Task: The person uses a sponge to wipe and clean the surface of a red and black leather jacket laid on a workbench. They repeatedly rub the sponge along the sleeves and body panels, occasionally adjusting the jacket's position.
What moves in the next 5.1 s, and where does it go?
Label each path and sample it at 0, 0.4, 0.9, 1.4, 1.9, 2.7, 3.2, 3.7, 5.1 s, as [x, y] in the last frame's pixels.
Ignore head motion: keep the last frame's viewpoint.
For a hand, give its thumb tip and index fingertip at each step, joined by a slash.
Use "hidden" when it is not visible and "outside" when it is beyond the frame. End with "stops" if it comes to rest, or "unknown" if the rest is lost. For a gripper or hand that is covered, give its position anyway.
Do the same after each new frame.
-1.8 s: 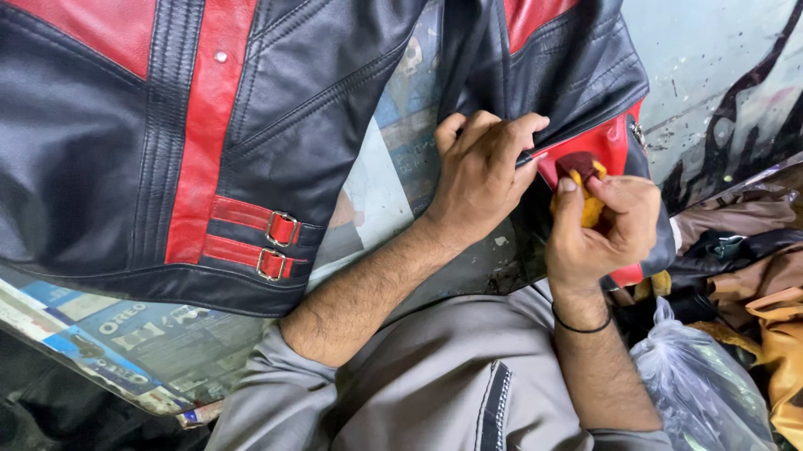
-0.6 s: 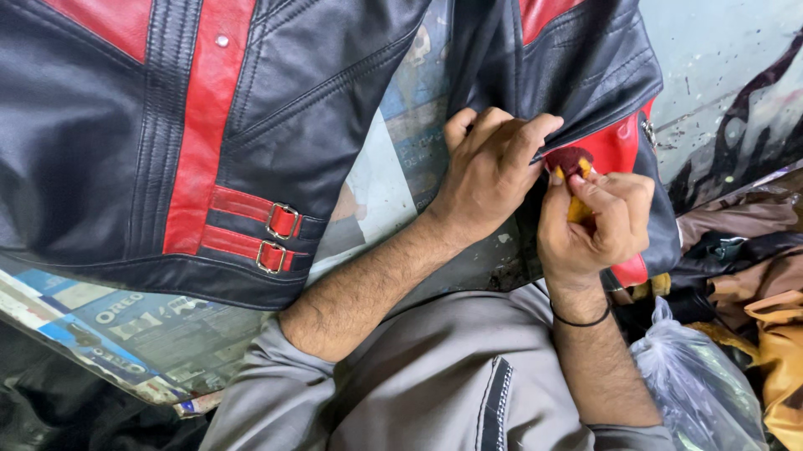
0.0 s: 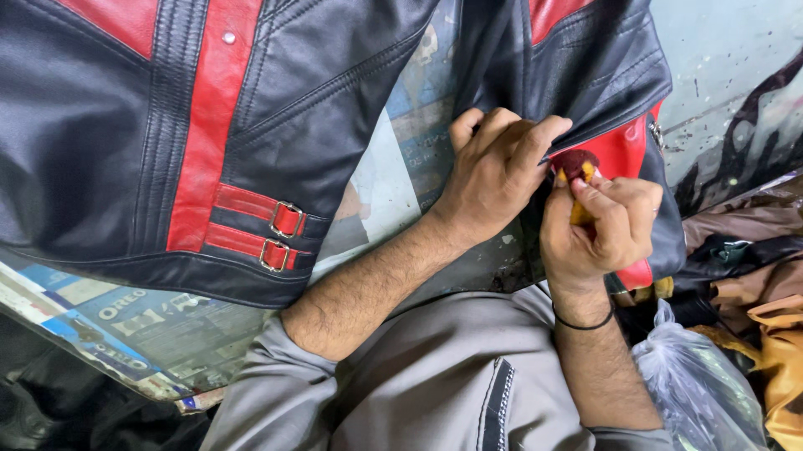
yellow sponge stained red: [577, 178] [575, 176] [576, 175] [598, 178] [594, 169] [595, 185] [578, 176] [578, 178] [590, 169]
red and black leather jacket: [291, 106] [291, 105] [288, 106] [283, 113] [272, 111] [268, 103] [273, 105] [269, 111] [274, 115]
left hand: [544, 156]/[564, 118] [544, 155]/[562, 118] [545, 156]/[562, 119] [543, 161]/[561, 120] [543, 160]/[562, 119] [539, 172]/[571, 104] [539, 170]/[564, 99] [536, 171]/[557, 103] [532, 172]/[554, 107]
right hand: [570, 175]/[576, 192] [566, 174]/[572, 188] [572, 173]/[582, 185] [585, 165]/[600, 181] [581, 159]/[599, 174] [585, 183]/[609, 195] [569, 175]/[585, 187] [568, 177]/[585, 189] [563, 182]/[565, 188]

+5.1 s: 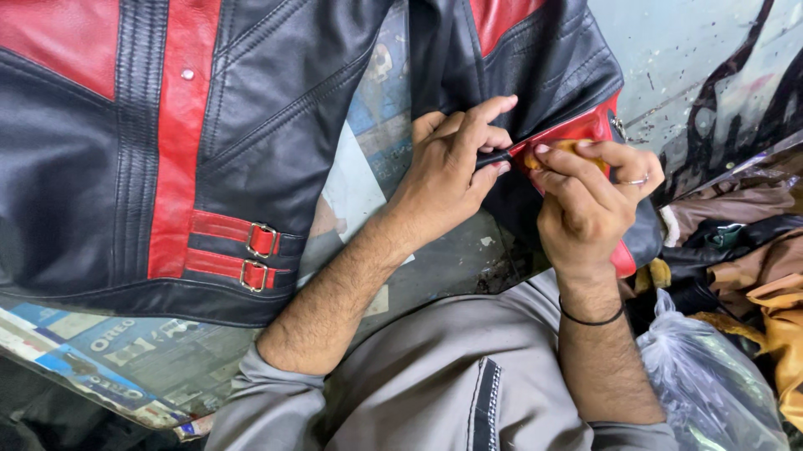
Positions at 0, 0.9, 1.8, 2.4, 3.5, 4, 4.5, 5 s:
yellow sponge stained red: [561, 157] [617, 273] [680, 238] [691, 235] outside outside outside [648, 225]
red and black leather jacket: [257, 132] [195, 14] [195, 14] [195, 14] [195, 14] [195, 14] [285, 23] [259, 115]
left hand: [504, 164]/[511, 97] [538, 179]/[580, 127] [506, 245]/[501, 198] [537, 254]/[539, 204] [540, 227]/[533, 170] [510, 215]/[505, 181] [536, 279]/[495, 276] [616, 284]/[546, 262]
right hand: [537, 172]/[538, 178] [617, 283]/[641, 273] [714, 250]/[721, 218] [730, 236]/[731, 210] outside unknown

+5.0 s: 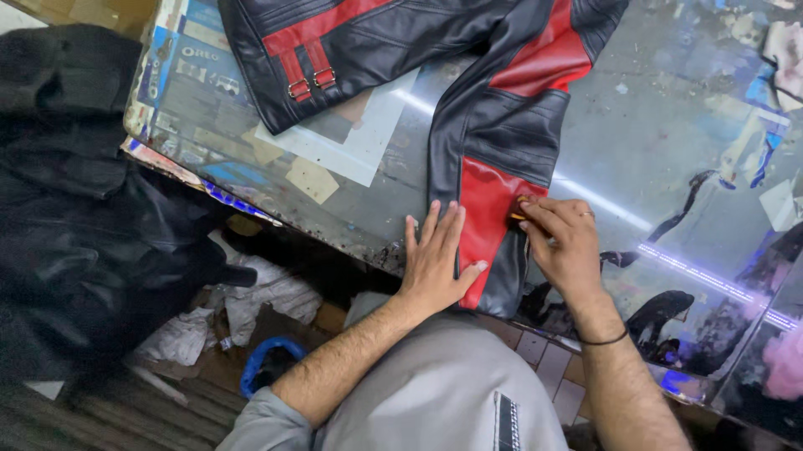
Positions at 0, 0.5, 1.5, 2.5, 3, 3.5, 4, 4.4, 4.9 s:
yellow sponge stained red: [523, 209] [468, 213] [492, 240] [479, 165] [480, 184] [494, 188] [483, 167] [482, 182] [495, 190]
left hand: [481, 267]/[456, 208] [477, 272]/[440, 203] [447, 199]/[518, 146] [441, 188]/[511, 127] [441, 193]/[511, 132] [440, 194]/[509, 137] [448, 191]/[505, 130] stops
right hand: [521, 229]/[525, 208] [481, 212]/[473, 198] [495, 242]/[510, 233] [486, 178]/[488, 163] [479, 197]/[479, 184] [485, 197]/[491, 185] [480, 182]/[488, 167] [476, 191]/[485, 179] [481, 186]/[493, 175]

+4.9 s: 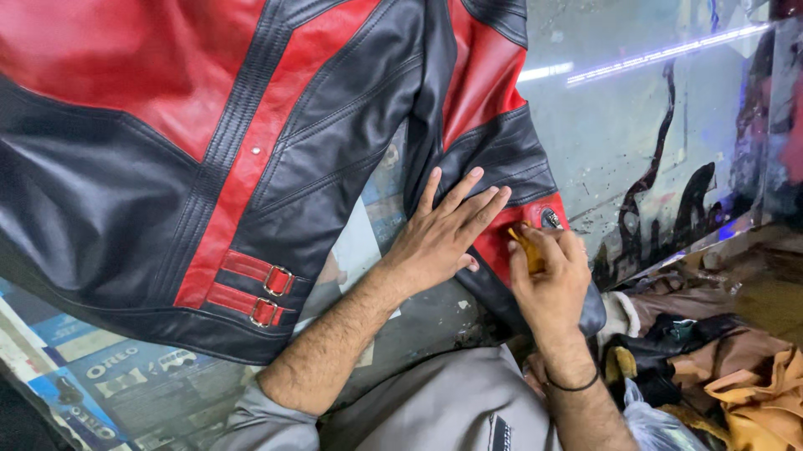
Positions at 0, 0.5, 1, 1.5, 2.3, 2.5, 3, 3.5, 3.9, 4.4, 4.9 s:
yellow sponge stained red: [529, 247] [528, 230] [515, 248] [584, 284] [643, 261] [648, 250] [613, 221] [568, 223] [566, 205] [566, 197] [567, 216]
red and black leather jacket: [282, 144] [282, 144] [282, 144] [282, 144] [336, 160] [345, 172] [508, 197] stops
left hand: [474, 269]/[506, 190] [476, 268]/[508, 190] [475, 270]/[508, 192] [487, 279]/[517, 211] [592, 381]/[602, 340] [604, 371]/[602, 327] [646, 318]/[631, 270] [658, 295]/[626, 246] [660, 294]/[628, 243] [662, 292]/[633, 239] [661, 292]/[633, 236]
right hand: [511, 247]/[517, 232] [518, 226]/[531, 219] [512, 246]/[520, 235] [592, 291]/[601, 271] [670, 268]/[656, 246] [673, 257]/[660, 233] [612, 230]/[614, 210] [584, 224]/[576, 217] [574, 219]/[570, 213] [574, 210]/[569, 205] [581, 214]/[580, 210]

